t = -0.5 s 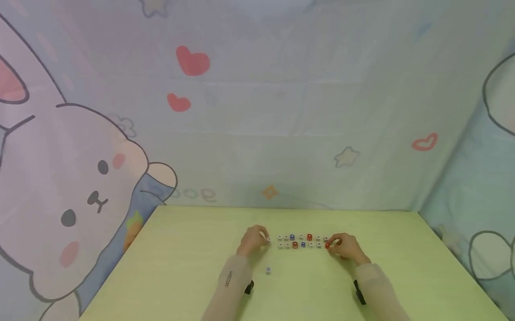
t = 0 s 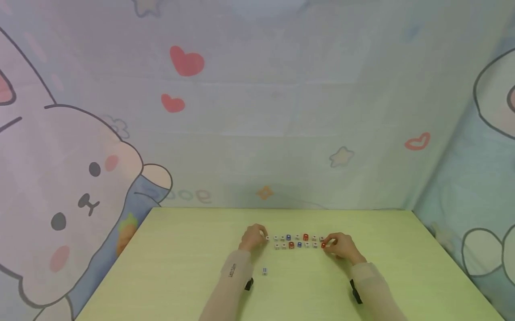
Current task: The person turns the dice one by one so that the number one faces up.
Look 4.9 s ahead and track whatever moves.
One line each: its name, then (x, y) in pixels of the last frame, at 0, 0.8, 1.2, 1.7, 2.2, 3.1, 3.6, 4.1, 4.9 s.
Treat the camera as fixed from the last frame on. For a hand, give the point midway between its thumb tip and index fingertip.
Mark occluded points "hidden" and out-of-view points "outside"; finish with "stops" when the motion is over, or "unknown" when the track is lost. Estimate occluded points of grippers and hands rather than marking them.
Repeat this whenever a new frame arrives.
left hand: (265, 235) (261, 255) (261, 265) (260, 262) (262, 262) (261, 260) (265, 261) (263, 263) (262, 258)

